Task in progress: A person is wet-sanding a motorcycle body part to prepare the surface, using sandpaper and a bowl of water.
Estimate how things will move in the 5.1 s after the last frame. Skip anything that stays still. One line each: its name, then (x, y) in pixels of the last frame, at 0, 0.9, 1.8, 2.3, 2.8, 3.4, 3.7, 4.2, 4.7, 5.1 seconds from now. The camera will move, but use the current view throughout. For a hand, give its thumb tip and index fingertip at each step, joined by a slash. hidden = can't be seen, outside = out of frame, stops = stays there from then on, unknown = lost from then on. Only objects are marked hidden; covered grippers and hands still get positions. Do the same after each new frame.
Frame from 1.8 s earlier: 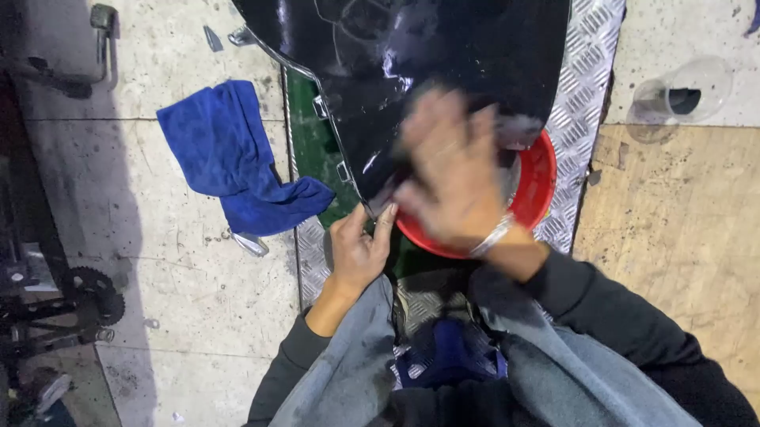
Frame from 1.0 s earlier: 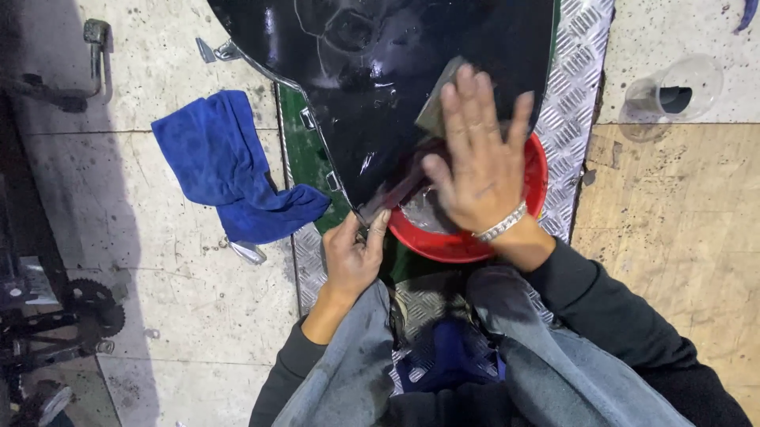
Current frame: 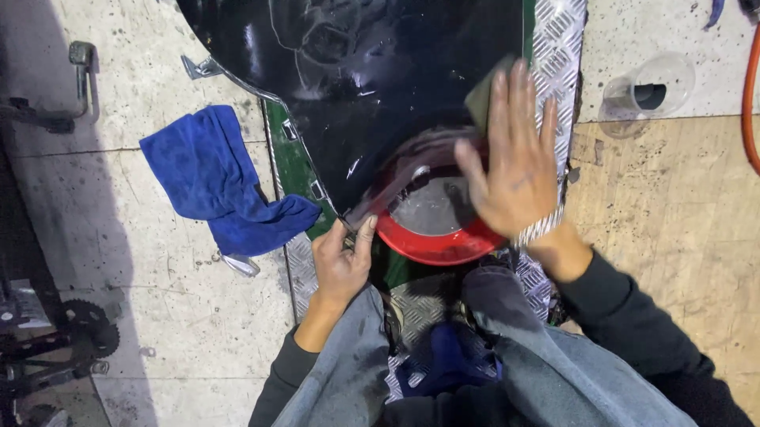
folded grey sandpaper: (488, 97) (428, 112) (352, 185) (342, 195) (430, 131) (494, 128) (503, 136) (514, 98) (467, 107) (382, 153)
right hand: (459, 142)/(501, 73) (420, 155)/(438, 82) (349, 239)/(338, 185) (359, 227)/(333, 182) (415, 171)/(437, 105) (471, 169)/(511, 106) (473, 179)/(514, 119) (486, 129)/(529, 66) (437, 152)/(485, 77) (387, 199)/(383, 133)

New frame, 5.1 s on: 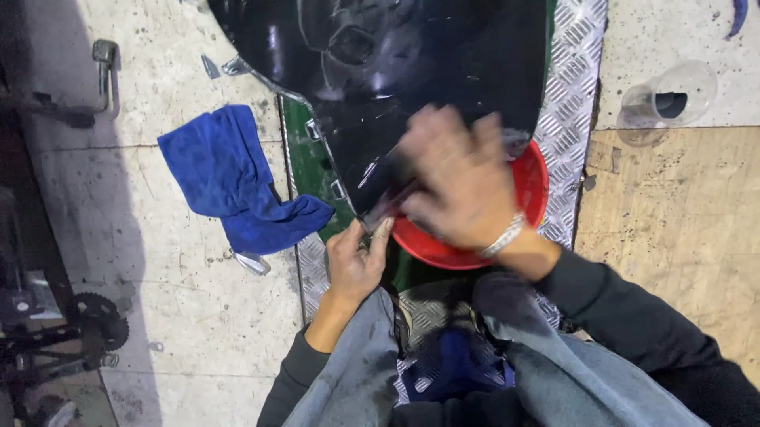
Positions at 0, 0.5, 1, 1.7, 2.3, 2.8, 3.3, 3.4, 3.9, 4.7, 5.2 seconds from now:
black motorcycle body panel: (392, 59) (395, 59) (386, 53) (383, 56) (383, 47) (387, 46) (382, 52) (387, 51) (398, 53) (407, 47) (409, 47)
folded grey sandpaper: (404, 154) (447, 123) (456, 127) (513, 121) (538, 20) (515, 74) (353, 207) (354, 206) (357, 199) (364, 188) (371, 146)
left hand: (387, 224)/(382, 227) (389, 222)/(386, 224) (385, 224)/(383, 215) (390, 223)/(386, 217) (389, 222)/(382, 232) (392, 224)/(386, 227) (380, 231)/(368, 243) (381, 236)/(372, 247) (385, 223)/(386, 215) (389, 230)/(381, 242) (381, 233)/(383, 234)
right hand: (406, 200)/(406, 134) (436, 169)/(446, 102) (438, 171)/(458, 104) (482, 160)/(526, 97) (516, 47)/outside (487, 112)/(519, 33) (340, 295)/(316, 233) (373, 268)/(341, 217) (388, 207)/(377, 144) (348, 275)/(338, 205) (326, 234)/(326, 154)

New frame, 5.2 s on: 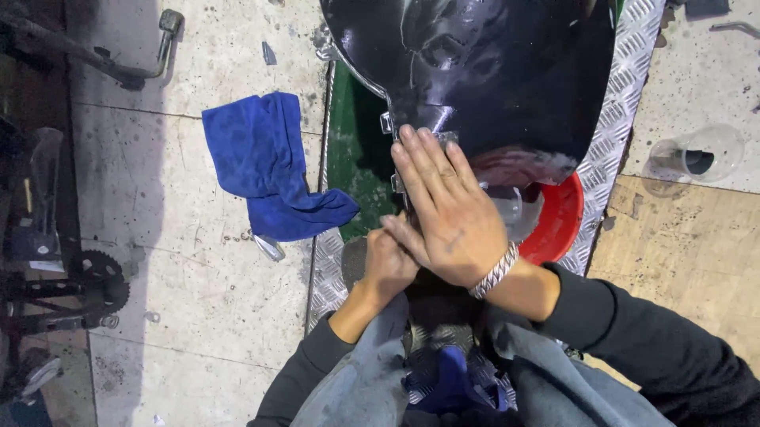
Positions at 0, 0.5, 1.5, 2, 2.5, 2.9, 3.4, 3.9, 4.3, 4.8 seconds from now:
black motorcycle body panel: (477, 64) (477, 61) (478, 63) (478, 62) (476, 64) (478, 63) (478, 65) (478, 59) (479, 58) (471, 17)
folded grey sandpaper: (442, 145) (437, 176) (430, 168) (434, 182) (421, 189) (421, 187) (421, 184) (417, 188) (416, 187) (425, 193)
left hand: (417, 234)/(419, 235) (416, 230)/(424, 217) (420, 233)/(425, 214) (422, 230)/(423, 220) (420, 223)/(426, 217) (421, 224)/(424, 214) (421, 225)/(424, 222) (424, 225)/(427, 207) (426, 222)/(428, 215) (429, 224)/(431, 218)
right hand: (384, 219)/(397, 146) (393, 272)/(402, 201) (399, 257)/(393, 197) (413, 263)/(397, 212) (398, 209)/(399, 144) (395, 212)/(404, 141) (390, 196)/(405, 126) (414, 198)/(408, 163) (413, 202)/(406, 167) (419, 199)/(422, 171)

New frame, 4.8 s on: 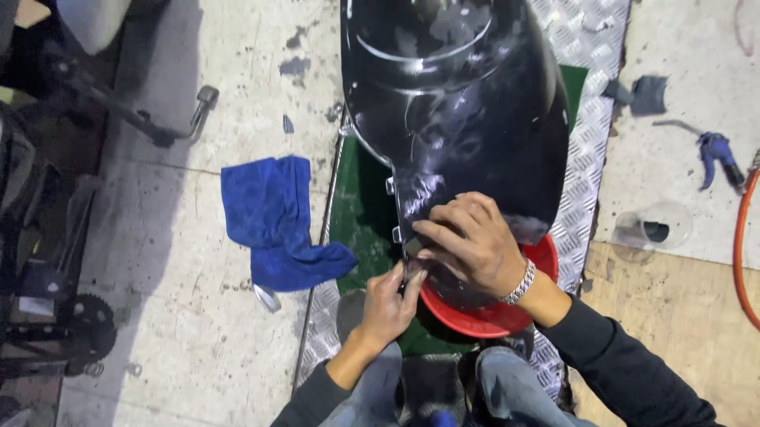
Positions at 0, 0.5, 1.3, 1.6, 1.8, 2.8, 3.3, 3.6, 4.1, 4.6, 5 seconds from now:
black motorcycle body panel: (457, 113) (461, 105) (468, 138) (468, 139) stops
folded grey sandpaper: (420, 244) (420, 269) (413, 258) (413, 257) (415, 263) (417, 256) (423, 238) (426, 237) (431, 269) (421, 276) (427, 272)
left hand: (422, 274)/(424, 268) (409, 285)/(402, 294) (407, 280)/(409, 291) (407, 280)/(408, 289) (409, 279)/(411, 289) (409, 279)/(416, 276) (414, 276)/(418, 273) (413, 276)/(418, 276) (411, 276)/(413, 283) (412, 272)/(410, 286) (408, 279)/(410, 285)
right hand: (416, 249)/(418, 226) (408, 275)/(414, 263) (401, 249)/(413, 255) (400, 249)/(413, 255) (401, 256)/(415, 260) (401, 243)/(422, 248) (400, 227)/(422, 234) (398, 229)/(421, 235) (400, 261)/(417, 264) (404, 268)/(419, 273) (406, 270)/(422, 270)

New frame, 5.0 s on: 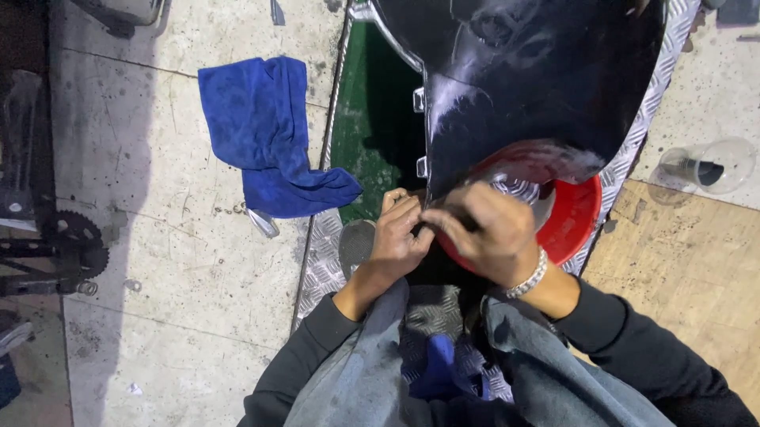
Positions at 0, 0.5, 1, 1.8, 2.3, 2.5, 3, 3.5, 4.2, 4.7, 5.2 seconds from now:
black motorcycle body panel: (522, 50) (523, 55) (526, 52) (525, 58) (525, 59) (525, 57) (524, 60) (523, 59) (524, 58) outside (564, 8)
folded grey sandpaper: (455, 216) (463, 210) (454, 225) (455, 219) (455, 220) (456, 217) (459, 210) (458, 207) (459, 207) (450, 207) (491, 178)
left hand: (425, 217)/(426, 224) (429, 217)/(422, 231) (434, 214)/(438, 212) (435, 213)/(438, 214) (438, 213)/(441, 213) (436, 213)/(435, 219) (438, 211)/(436, 219) (439, 212)/(433, 223) (437, 216)/(437, 217) (425, 218)/(423, 188) (410, 186)/(396, 130)
right hand: (429, 213)/(449, 214) (431, 202)/(453, 206) (424, 219)/(444, 222) (424, 208)/(439, 212) (423, 211)/(441, 214) (422, 208)/(441, 214) (425, 199)/(446, 206) (424, 199)/(447, 202) (425, 199)/(447, 204) (429, 209)/(447, 214) (502, 213)/(520, 174)

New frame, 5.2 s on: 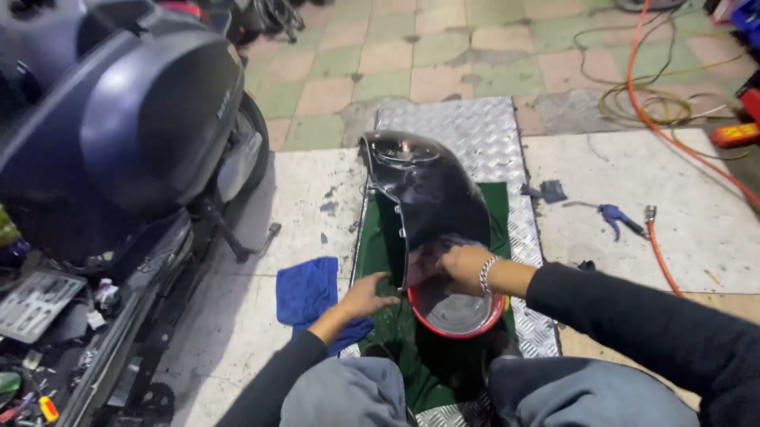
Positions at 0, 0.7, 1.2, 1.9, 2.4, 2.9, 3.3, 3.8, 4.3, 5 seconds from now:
black motorcycle body panel: (430, 199) (457, 168) (442, 186) (427, 202) (426, 203) (430, 195) (437, 221) (426, 216) (432, 226) (434, 227)
folded grey sandpaper: (431, 275) (456, 248) (449, 276) (461, 303) (457, 311) (464, 303) (431, 304) (423, 300) (422, 291) (425, 302)
left hand: (398, 302)/(387, 274) (451, 225)/(429, 232) (436, 236)/(426, 221) (415, 283)/(412, 280) (416, 284)/(416, 285) (415, 278)/(407, 293) (414, 285)/(402, 296) (411, 273)/(403, 300) stops
right hand: (444, 294)/(448, 272) (446, 249)/(455, 246) (437, 280)/(443, 276) (457, 310)/(460, 297) (468, 326)/(464, 319) (456, 303)/(458, 296) (417, 304)/(421, 300) (411, 305)/(419, 299) (411, 296)/(419, 290) (417, 308)/(426, 303)

